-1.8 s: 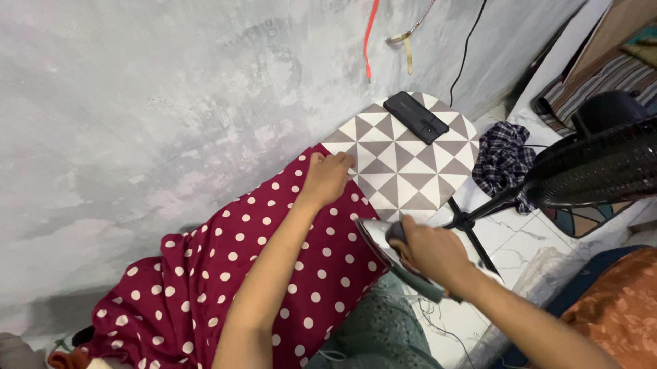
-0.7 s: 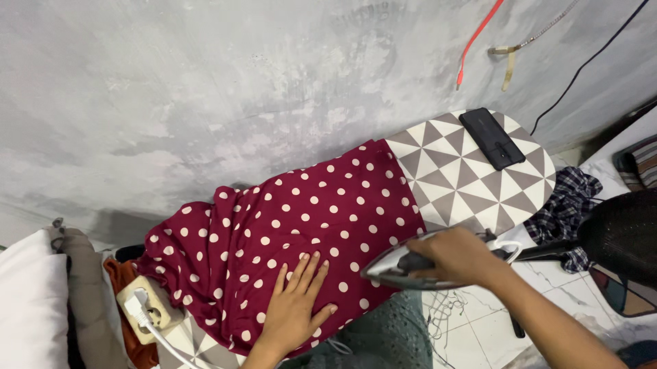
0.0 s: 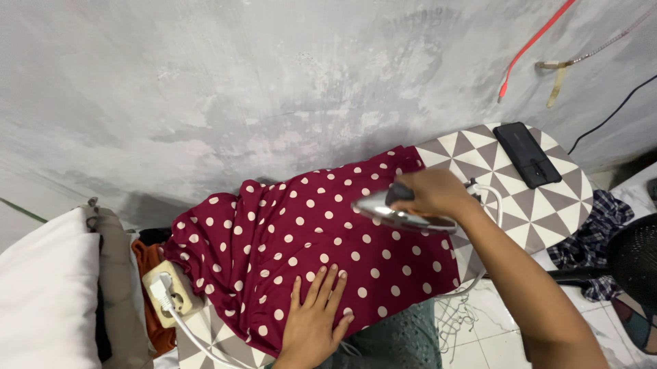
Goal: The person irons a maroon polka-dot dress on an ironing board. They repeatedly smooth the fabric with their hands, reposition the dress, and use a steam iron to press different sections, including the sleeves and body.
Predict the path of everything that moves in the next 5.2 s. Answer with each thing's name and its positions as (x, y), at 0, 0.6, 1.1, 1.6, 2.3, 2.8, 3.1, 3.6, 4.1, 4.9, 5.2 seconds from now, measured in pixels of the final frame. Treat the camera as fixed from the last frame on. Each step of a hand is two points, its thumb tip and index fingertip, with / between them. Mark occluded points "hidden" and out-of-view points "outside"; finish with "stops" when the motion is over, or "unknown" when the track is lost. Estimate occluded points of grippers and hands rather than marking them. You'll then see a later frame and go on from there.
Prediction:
steam iron: (411, 210) (379, 214) (363, 261) (339, 197) (326, 234) (323, 231) (321, 223) (298, 219) (292, 228) (344, 220) (292, 225)
left hand: (351, 314)/(340, 275) (342, 311)/(321, 282) (328, 301)/(302, 276) (320, 298)/(294, 273) (237, 261)/(233, 260) (240, 224)/(217, 218) (229, 207)/(222, 209) (221, 206)/(218, 211) stops
right hand: (393, 210)/(403, 196) (360, 211)/(371, 200) (352, 281)/(352, 261) (318, 194)/(329, 180) (311, 238)/(316, 221) (310, 242)/(315, 221) (304, 222)/(316, 204) (278, 220)/(287, 199) (274, 235)/(280, 215) (330, 224)/(334, 201) (269, 226)/(285, 209)

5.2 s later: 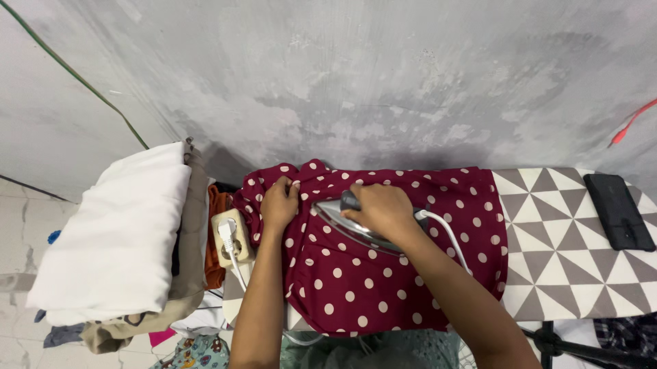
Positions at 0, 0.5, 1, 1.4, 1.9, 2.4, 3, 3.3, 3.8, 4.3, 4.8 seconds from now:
steam iron: (368, 222) (450, 228) (581, 254) outside outside outside stops
maroon polka-dot dress: (370, 251) (370, 250) (383, 251) (383, 251) (383, 251) (382, 251) (377, 277) (390, 280) (368, 266) (374, 266) (373, 261)
left hand: (297, 183)/(291, 186) (300, 183)/(294, 185) (351, 213)/(341, 188) (409, 284)/(407, 242) (406, 279)/(407, 266) (405, 278)/(409, 270) outside/(384, 361) (389, 292)/(394, 282) (364, 186)/(359, 181) (345, 172)/(336, 168) (338, 170)/(332, 165)
right hand: (343, 216)/(360, 205) (423, 207)/(442, 202) (526, 213)/(546, 221) (636, 197)/(629, 199) (631, 254)/(635, 249) (490, 286)/(505, 289) outside (495, 354)/(499, 352) (502, 280)/(509, 279) (475, 232)/(491, 225) (489, 201)/(495, 201)

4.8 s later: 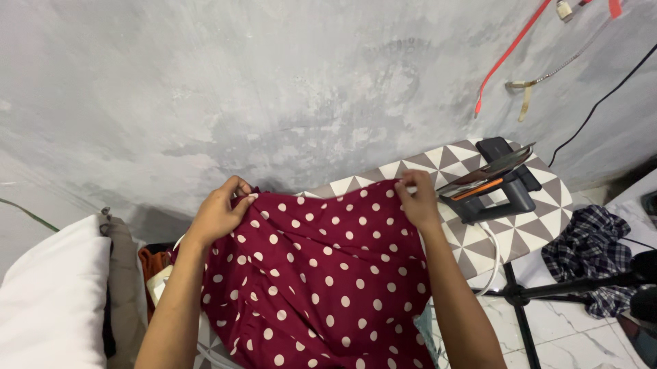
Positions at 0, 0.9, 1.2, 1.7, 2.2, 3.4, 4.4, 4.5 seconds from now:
maroon polka-dot dress: (313, 272) (342, 258) (312, 271) (289, 214) (324, 262) (270, 178) (308, 265) (304, 263)
left hand: (254, 198)/(248, 195) (235, 177)/(227, 174) (138, 185)/(137, 185) (234, 88)/(215, 76) (305, 198)/(302, 182) (143, 160)/(140, 149) (237, 352)/(247, 340) (256, 344)/(262, 325)
right hand: (398, 183)/(403, 182) (578, 195)/(585, 205) (537, 240)/(562, 244) (482, 256)/(487, 257) (470, 284)/(463, 278) (494, 129)/(472, 112) (475, 289)/(468, 280) (500, 269)/(504, 265)

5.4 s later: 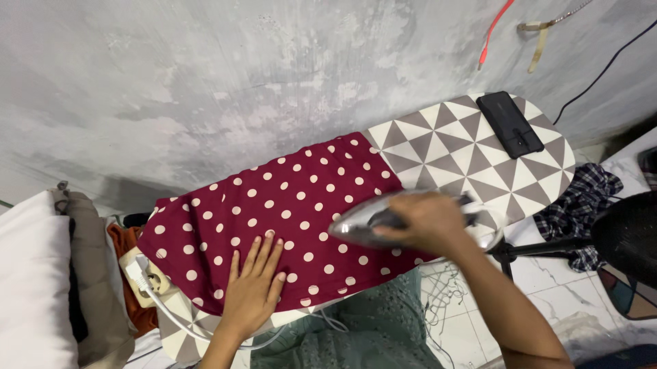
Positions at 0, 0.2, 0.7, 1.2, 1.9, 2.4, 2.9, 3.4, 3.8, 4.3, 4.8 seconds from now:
steam iron: (398, 220) (374, 242) (442, 233) (370, 263) (394, 257) (354, 207) (338, 271) (386, 190) (417, 246) (389, 168) (335, 216)
left hand: (281, 274)/(277, 241) (279, 273)/(268, 240) (280, 275)/(268, 240) (270, 273)/(267, 241) (267, 272)/(260, 240) (262, 274)/(250, 241) (256, 270)/(247, 239) (267, 272)/(253, 242) (287, 278)/(258, 242) (290, 280)/(258, 242) (276, 273)/(252, 240)
right hand: (375, 232)/(392, 212) (345, 261)/(362, 233) (422, 250)/(430, 229) (341, 289)/(353, 263) (376, 280)/(392, 261) (327, 200)/(347, 183) (320, 302)/(337, 273) (363, 185)/(383, 175) (400, 265)/(417, 249) (365, 159)/(387, 151) (318, 229)/(335, 207)

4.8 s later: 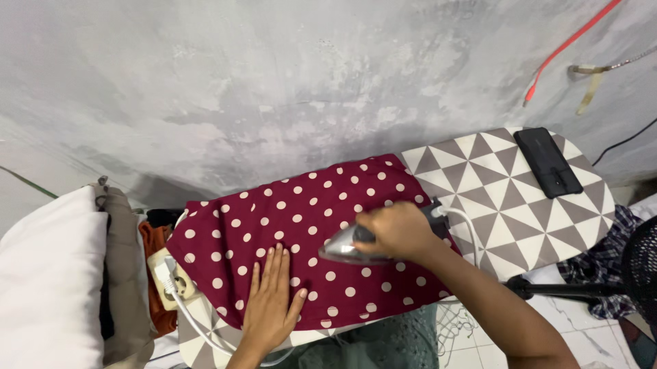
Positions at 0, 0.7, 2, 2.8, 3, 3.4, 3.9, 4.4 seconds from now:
steam iron: (380, 240) (358, 274) (450, 241) (507, 257) (498, 270) (492, 306) (487, 316) (452, 257)
maroon polka-dot dress: (308, 241) (308, 241) (308, 241) (328, 262) (330, 275) (321, 258) (314, 261) (313, 256)
left hand: (303, 287)/(282, 251) (287, 282)/(265, 249) (369, 319)/(346, 264) (419, 355)/(423, 330) outside/(429, 367) (392, 274)/(390, 254) (384, 179)/(399, 175) (394, 173)/(410, 164)
right hand: (350, 249)/(367, 228) (331, 301)/(344, 272) (433, 219)/(458, 215) (503, 233)/(535, 237) (486, 251)/(515, 249) (473, 295)/(500, 286) (466, 294)/(491, 282) (434, 226)/(457, 215)

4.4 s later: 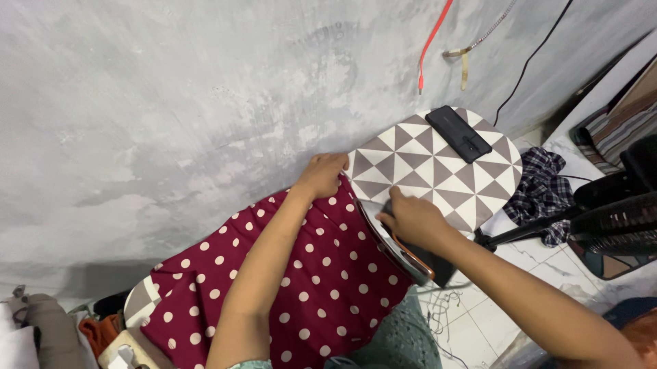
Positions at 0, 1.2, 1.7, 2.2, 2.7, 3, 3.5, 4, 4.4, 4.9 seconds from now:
steam iron: (402, 239) (383, 226) (380, 218) (332, 224) (363, 214) (321, 221) (325, 215) (364, 226) (373, 219) (339, 218)
left hand: (333, 181)/(345, 169) (293, 242)/(298, 230) (274, 240)/(277, 232) (274, 240)/(276, 235) (271, 238)/(273, 234) (269, 240)/(269, 235) (267, 240)/(268, 236) (259, 235)/(252, 227) (229, 233)/(223, 231) (202, 247)/(197, 246)
right hand: (378, 217)/(395, 200) (359, 200)/(376, 186) (356, 195)/(371, 176) (307, 215)/(312, 190) (337, 207)/(340, 182) (296, 219)/(304, 195) (299, 207)/(309, 183) (342, 217)/(347, 194) (349, 205)/(357, 179) (310, 213)/(321, 192)

